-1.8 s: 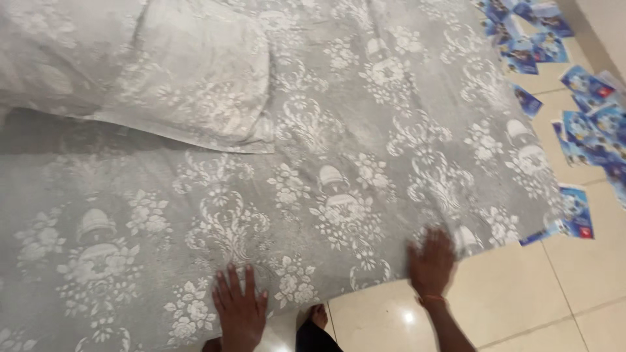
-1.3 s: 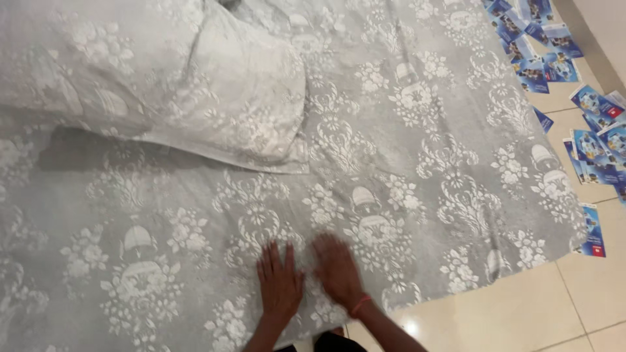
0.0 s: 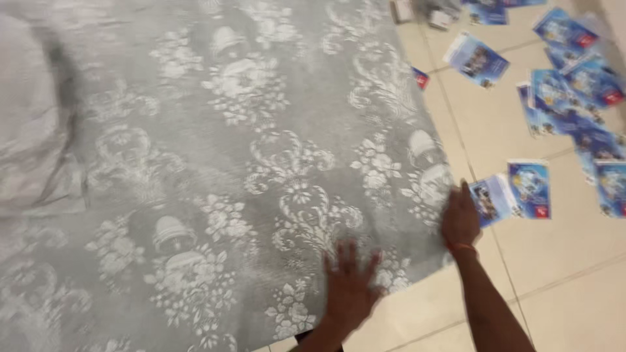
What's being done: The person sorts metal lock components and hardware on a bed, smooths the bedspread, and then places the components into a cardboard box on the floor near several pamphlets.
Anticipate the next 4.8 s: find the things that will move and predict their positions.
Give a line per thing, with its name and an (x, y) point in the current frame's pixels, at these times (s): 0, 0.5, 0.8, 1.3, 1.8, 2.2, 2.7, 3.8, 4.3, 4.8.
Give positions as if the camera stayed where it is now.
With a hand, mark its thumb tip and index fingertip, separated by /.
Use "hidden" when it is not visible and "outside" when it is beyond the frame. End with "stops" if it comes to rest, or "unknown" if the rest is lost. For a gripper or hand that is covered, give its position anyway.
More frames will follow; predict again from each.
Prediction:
grey floral pillow: (31, 112) (31, 112) (31, 112) (31, 112) (31, 112) (31, 112) (31, 112) (64, 148) (83, 238) outside
left hand: (382, 287)/(373, 252) (321, 289)/(310, 259) (142, 344)/(97, 337) outside outside outside outside outside outside outside
right hand: (452, 188)/(457, 183) (424, 207)/(446, 194) (241, 298)/(242, 267) outside outside outside outside outside outside outside

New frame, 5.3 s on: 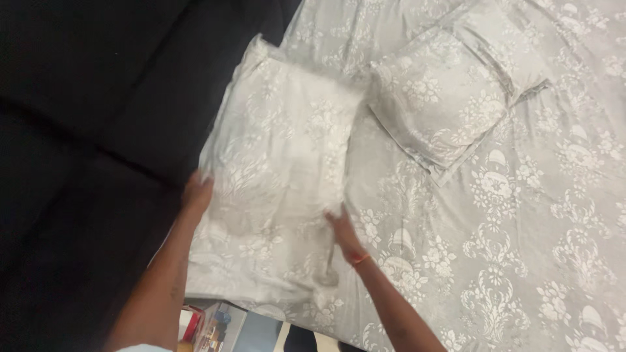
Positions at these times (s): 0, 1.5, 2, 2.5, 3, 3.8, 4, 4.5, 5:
grey floral pillow: (279, 171) (238, 165) (238, 165) hidden hidden hidden hidden hidden hidden
left hand: (212, 176)/(200, 168) (388, 313)/(384, 284) outside/(482, 334) outside/(551, 345) outside outside outside outside outside
right hand: (326, 212)/(341, 202) (439, 331)/(454, 314) outside outside outside outside outside outside outside

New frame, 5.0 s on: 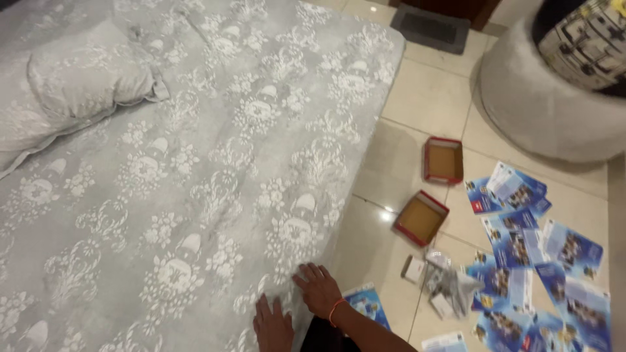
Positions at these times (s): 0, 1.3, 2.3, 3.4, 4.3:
left hand: (290, 316)/(276, 297) (353, 170)/(347, 161) (382, 53)/(379, 50) (386, 36)/(382, 43) outside/(294, 2)
right hand: (305, 295)/(295, 275) (367, 115)/(362, 117) (393, 37)/(391, 39) (377, 10)/(376, 14) outside

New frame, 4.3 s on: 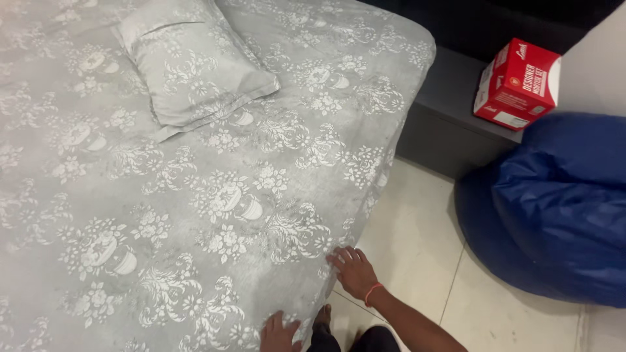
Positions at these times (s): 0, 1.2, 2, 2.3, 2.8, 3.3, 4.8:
grey floral pillow: (191, 61) (191, 61) (191, 61) (191, 61) (191, 61) (188, 49) outside
left hand: (299, 343)/(298, 315) (356, 138)/(338, 126) (364, 86)/(346, 77) (391, 71)/(373, 63) (340, 83)/(323, 80) (271, 97)/(268, 110) outside
right hand: (339, 272)/(330, 253) (371, 121)/(361, 108) (373, 75)/(365, 63) (401, 49)/(399, 36) (315, 51)/(312, 48) (248, 52)/(251, 57) (414, 39)/(409, 41)

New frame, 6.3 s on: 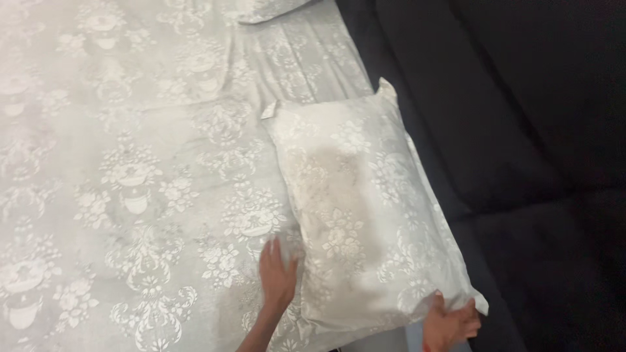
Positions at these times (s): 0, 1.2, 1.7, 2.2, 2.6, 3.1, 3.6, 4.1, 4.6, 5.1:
grey floral pillow: (367, 210) (219, 248) hidden hidden hidden hidden hidden hidden hidden hidden
left hand: (297, 257)/(275, 237) outside outside outside outside outside outside outside outside outside
right hand: (438, 296)/(475, 302) outside outside/(199, 328) outside outside outside outside outside outside outside

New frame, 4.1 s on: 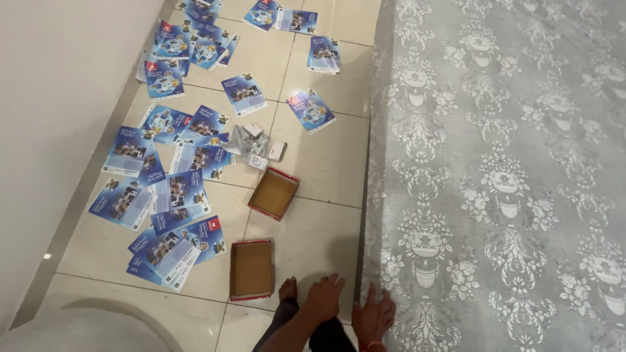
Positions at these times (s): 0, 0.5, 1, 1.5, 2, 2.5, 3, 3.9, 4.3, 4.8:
open red cardboard box: (273, 193) (273, 193) (273, 193) (273, 193) (273, 193) (273, 193) (273, 193) (296, 173) (310, 149) (312, 151)
small white Link box: (277, 151) (277, 151) (277, 151) (277, 151) (277, 151) (277, 151) (277, 151) (277, 151) (277, 136) (277, 137)
left hand: (333, 303)/(342, 278) (337, 244)/(344, 225) (350, 186)/(355, 171) (331, 140)/(332, 123) (293, 135)/(283, 124) (278, 170)/(267, 156) (275, 179)/(269, 168) (284, 151)/(280, 142) (274, 146)/(269, 140) (275, 140)/(276, 140)
right hand: (355, 306)/(372, 285) (359, 248)/(377, 230) (368, 191)/(386, 174) (347, 144)/(360, 127) (306, 135)/(309, 118) (297, 156)/(298, 143) (290, 169)/(289, 158) (302, 149)/(300, 148) (310, 125)/(306, 120) (282, 139)/(283, 137)

